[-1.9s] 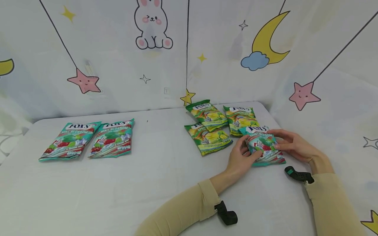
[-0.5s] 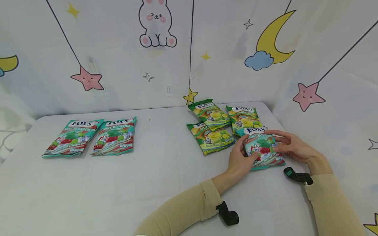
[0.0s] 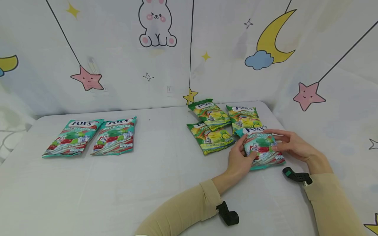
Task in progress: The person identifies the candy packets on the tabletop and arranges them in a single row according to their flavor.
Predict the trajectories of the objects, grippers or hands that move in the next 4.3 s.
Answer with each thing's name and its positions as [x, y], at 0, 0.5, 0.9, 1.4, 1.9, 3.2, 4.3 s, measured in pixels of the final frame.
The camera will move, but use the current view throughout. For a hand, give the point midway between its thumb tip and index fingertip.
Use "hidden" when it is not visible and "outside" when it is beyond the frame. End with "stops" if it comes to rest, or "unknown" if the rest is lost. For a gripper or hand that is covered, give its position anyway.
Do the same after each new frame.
teal Fox's mint candy packet: [260, 148] [258, 144] [252, 143] [241, 141] [228, 141] [193, 138] [169, 132]
left hand: [255, 142] [251, 138] [245, 136] [234, 135] [221, 136] [184, 134] [157, 129]
right hand: [270, 139] [267, 136] [262, 135] [251, 133] [239, 135] [204, 133] [179, 127]

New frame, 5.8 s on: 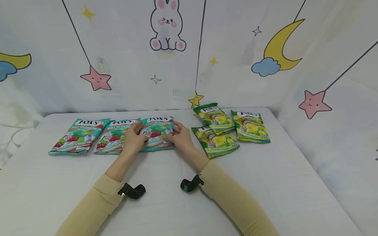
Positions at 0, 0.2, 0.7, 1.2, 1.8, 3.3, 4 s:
teal Fox's mint candy packet: [157, 134] [156, 134] [150, 134] stops
left hand: [143, 130] [141, 129] [136, 129] [132, 129] [132, 130] [132, 129] [137, 128]
right hand: [168, 129] [167, 129] [163, 132] [160, 133] [161, 133] [162, 134] [165, 133]

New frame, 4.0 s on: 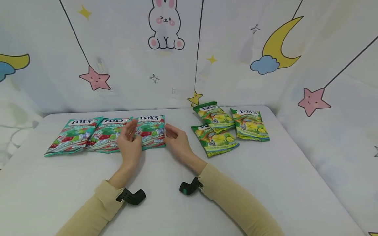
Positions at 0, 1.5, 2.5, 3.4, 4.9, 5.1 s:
left hand: [137, 127] [193, 128] [208, 119] [209, 117] [206, 115] [205, 115]
right hand: [165, 132] [207, 116] [226, 115] stops

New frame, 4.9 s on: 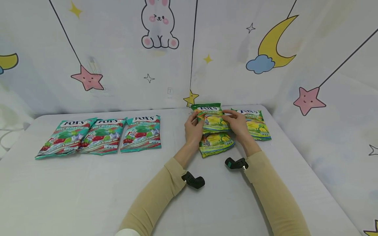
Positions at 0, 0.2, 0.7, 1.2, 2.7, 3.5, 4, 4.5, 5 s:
green-yellow Fox's candy packet: [211, 118] [211, 118] [209, 118] [206, 118] [194, 126] [184, 129] [179, 129] [175, 129] [173, 130]
left hand: [202, 115] [201, 115] [198, 115] [194, 116] [180, 124] [172, 129] [167, 129] [163, 129] [161, 128]
right hand: [224, 114] [224, 114] [223, 114] [219, 114] [207, 120] [197, 125] [190, 129] [187, 130] [184, 132]

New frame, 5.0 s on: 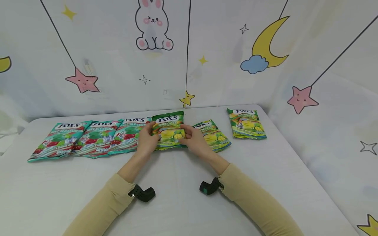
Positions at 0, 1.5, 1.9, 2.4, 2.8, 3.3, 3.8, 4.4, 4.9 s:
left hand: [157, 129] [158, 129] [159, 129] [158, 129] [158, 127] [172, 128] [195, 135] [203, 135] [203, 134]
right hand: [180, 133] [180, 135] [180, 135] [180, 135] [181, 134] [195, 124] [211, 120] [219, 123] [219, 122]

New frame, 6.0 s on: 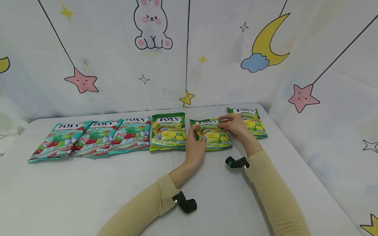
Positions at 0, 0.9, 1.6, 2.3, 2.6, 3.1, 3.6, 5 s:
green-yellow Fox's candy packet: [211, 135] [210, 134] [210, 132] [206, 129] [204, 128] [202, 129] stops
left hand: [203, 132] [203, 132] [202, 129] [197, 126] [195, 125] stops
right hand: [219, 122] [219, 122] [217, 121] [215, 119] [213, 120] stops

